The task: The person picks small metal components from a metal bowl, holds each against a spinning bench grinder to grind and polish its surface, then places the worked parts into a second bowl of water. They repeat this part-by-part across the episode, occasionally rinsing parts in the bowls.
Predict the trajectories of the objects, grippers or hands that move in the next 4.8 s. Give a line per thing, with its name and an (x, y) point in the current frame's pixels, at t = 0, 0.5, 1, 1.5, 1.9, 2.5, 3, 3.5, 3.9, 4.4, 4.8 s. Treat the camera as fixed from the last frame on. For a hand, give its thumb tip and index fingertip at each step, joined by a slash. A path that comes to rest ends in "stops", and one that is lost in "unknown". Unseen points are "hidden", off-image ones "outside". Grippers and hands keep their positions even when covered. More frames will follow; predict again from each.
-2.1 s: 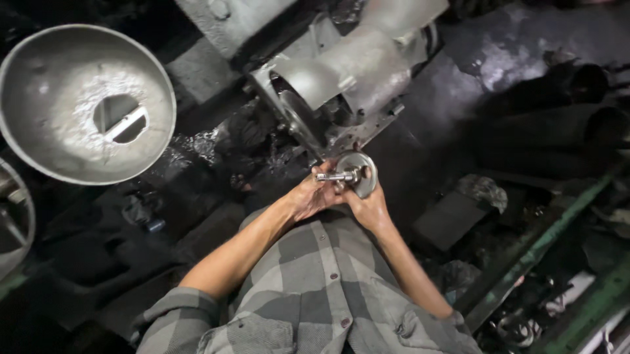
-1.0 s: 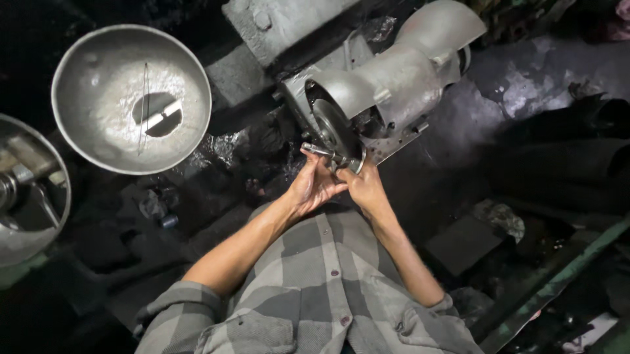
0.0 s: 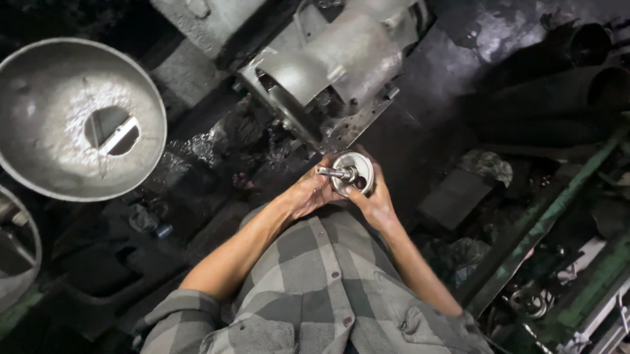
steel crankshaft half with long shaft: (349, 174) (308, 143) (315, 139) (346, 154) (324, 154) (316, 143) (346, 151) (318, 152) (315, 142) (353, 152) (343, 169)
left hand: (321, 175)/(347, 156) (271, 138)/(306, 129) (280, 134)/(316, 122) (318, 149)/(345, 141) (284, 155)/(322, 141) (283, 139)/(318, 129) (311, 141)/(349, 144) (286, 162)/(319, 144) (286, 139)/(312, 131) (318, 146)/(354, 143) (320, 176)/(337, 150)
right hand: (347, 188)/(362, 153) (309, 152)/(307, 142) (320, 150)/(319, 124) (343, 167)/(357, 138) (318, 165)/(318, 147) (314, 157)/(309, 134) (342, 167)/(346, 139) (316, 166)/(315, 151) (314, 154)/(312, 136) (350, 168)/(357, 145) (336, 182)/(349, 150)

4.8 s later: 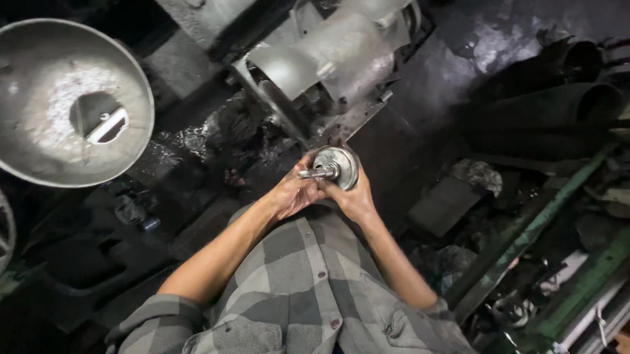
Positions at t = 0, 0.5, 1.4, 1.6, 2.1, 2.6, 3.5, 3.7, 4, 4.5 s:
steel crankshaft half with long shaft: (333, 169) (296, 139) (320, 140) (342, 149) (325, 158) (306, 137) (339, 167) (319, 171) (323, 167) (321, 160)
left hand: (309, 174)/(328, 149) (264, 134)/(298, 125) (289, 138)/(322, 129) (307, 142)/(341, 142) (299, 150)/(327, 149) (273, 132)/(310, 126) (325, 160)/(336, 158) (317, 150)/(332, 161) (318, 149)/(333, 155) (309, 145)/(322, 142)
right hand: (325, 182)/(340, 150) (297, 151)/(296, 125) (321, 155)/(323, 128) (339, 164)/(344, 139) (319, 170)/(326, 144) (306, 150)/(305, 125) (342, 173)/(359, 139) (311, 161)/(311, 150) (312, 152)/(314, 148) (316, 150)/(312, 145)

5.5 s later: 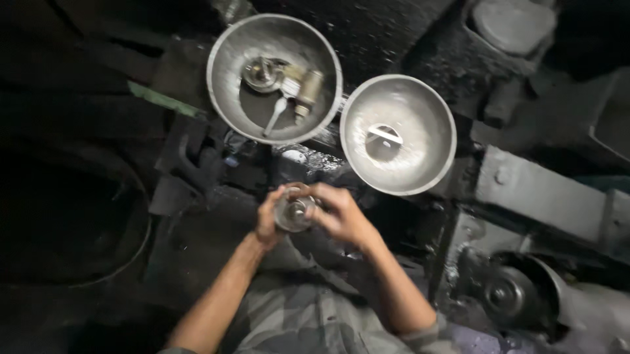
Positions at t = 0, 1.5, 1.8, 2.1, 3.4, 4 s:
steel crankshaft half with long shaft: (295, 208) (266, 61) (274, 62) (287, 77) (263, 57) (264, 67)
cleaning brush: (283, 98) (283, 68) (330, 41) (332, 14) (267, 80) (338, 25)
left hand: (281, 184)/(306, 187) (258, 34)/(283, 39) (258, 33)/(280, 40) (278, 46)/(302, 57) (239, 44)/(262, 44) (259, 47)/(270, 51)
right hand: (308, 204)/(301, 191) (280, 88)/(279, 62) (320, 64)/(323, 56) (317, 40)/(316, 27) (276, 105)/(270, 92) (327, 49)/(331, 43)

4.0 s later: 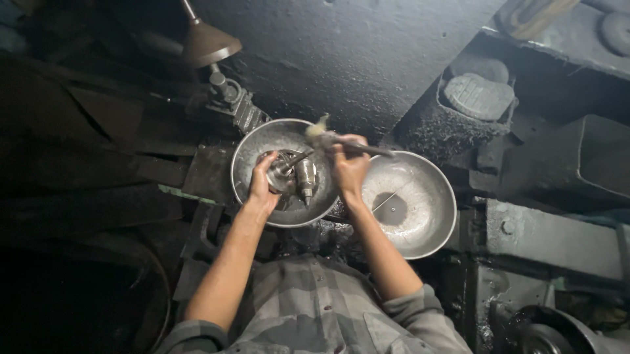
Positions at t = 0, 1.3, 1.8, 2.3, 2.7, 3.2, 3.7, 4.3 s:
steel crankshaft half with long shaft: (282, 171) (280, 195) stops
steel crankshaft half with hollow pin: (276, 166) (276, 166) (276, 166) (276, 166) (278, 165) (284, 145) (271, 145) (285, 193)
cleaning brush: (343, 145) (315, 195) stops
thin metal ring: hidden hidden hidden (272, 155) (249, 177) (257, 182) stops
left hand: (274, 150)/(282, 149) (284, 181)/(269, 171) (269, 160)/(261, 154) (267, 153)/(259, 150) (250, 190)/(257, 184) (254, 172)/(251, 167) (273, 147)/(280, 124) (272, 168)/(290, 177)
right hand: (331, 145)/(334, 141) (304, 183)/(303, 166) (277, 174)/(274, 147) (296, 163)/(299, 149) (264, 159)/(272, 155) (299, 136)/(293, 139) (328, 179)/(328, 167) (359, 232)/(362, 221)

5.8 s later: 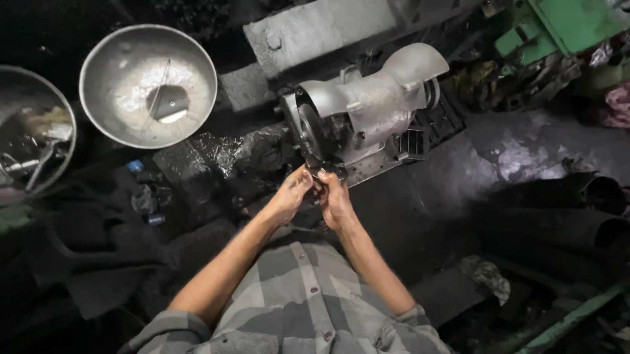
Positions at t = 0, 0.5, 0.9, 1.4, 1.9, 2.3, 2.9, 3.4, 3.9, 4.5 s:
steel crankshaft half with hollow pin: (318, 173) (317, 170) (300, 171) (314, 171) (327, 172) (316, 169) (293, 185) (318, 173) (332, 178) (341, 199)
left hand: (313, 174)/(322, 170) (301, 174)/(317, 164) (285, 183)/(300, 165) (299, 175)/(314, 175) (319, 174)/(329, 174) (303, 178)/(319, 168) (271, 192)/(287, 169) (303, 173)/(315, 176) (320, 173)/(332, 182) (317, 194)/(339, 193)
right hand: (323, 174)/(316, 172) (314, 176)/(311, 177) (295, 186)/(292, 175) (316, 179)/(305, 175) (332, 173)/(320, 170) (321, 177)/(312, 173) (290, 202)/(281, 191) (317, 180)/(307, 175) (333, 184)/(322, 175) (342, 212)/(335, 196)

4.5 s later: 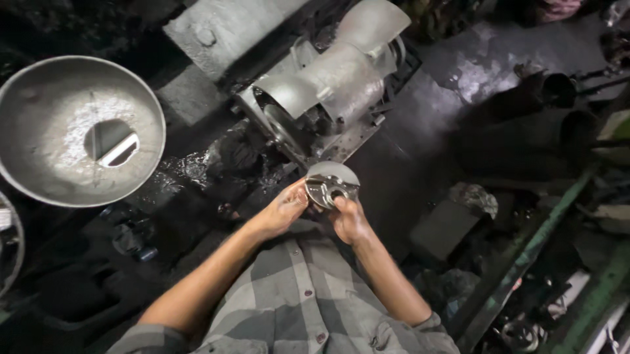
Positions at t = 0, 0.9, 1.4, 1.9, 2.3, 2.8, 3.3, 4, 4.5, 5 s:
steel crankshaft half with hollow pin: (332, 186) (305, 168) (343, 198) (311, 164) (313, 164) (328, 206) (323, 164) (323, 164) (326, 172) (334, 187)
left hand: (307, 191)/(327, 180) (299, 170)/(306, 171) (319, 190)/(336, 181) (288, 163)/(310, 164) (290, 162)/(310, 163) (298, 198)/(318, 189) (306, 162)/(317, 164) (309, 156)/(316, 154) (307, 154)/(316, 155) (309, 175)/(317, 175)
right hand: (336, 198)/(323, 183) (317, 166)/(296, 164) (329, 221)/(334, 197) (313, 174)/(315, 156) (314, 178)/(312, 160) (340, 224)/(337, 193) (319, 176)/(327, 150) (313, 172)/(332, 143) (311, 177)/(338, 152) (322, 197)/(344, 167)

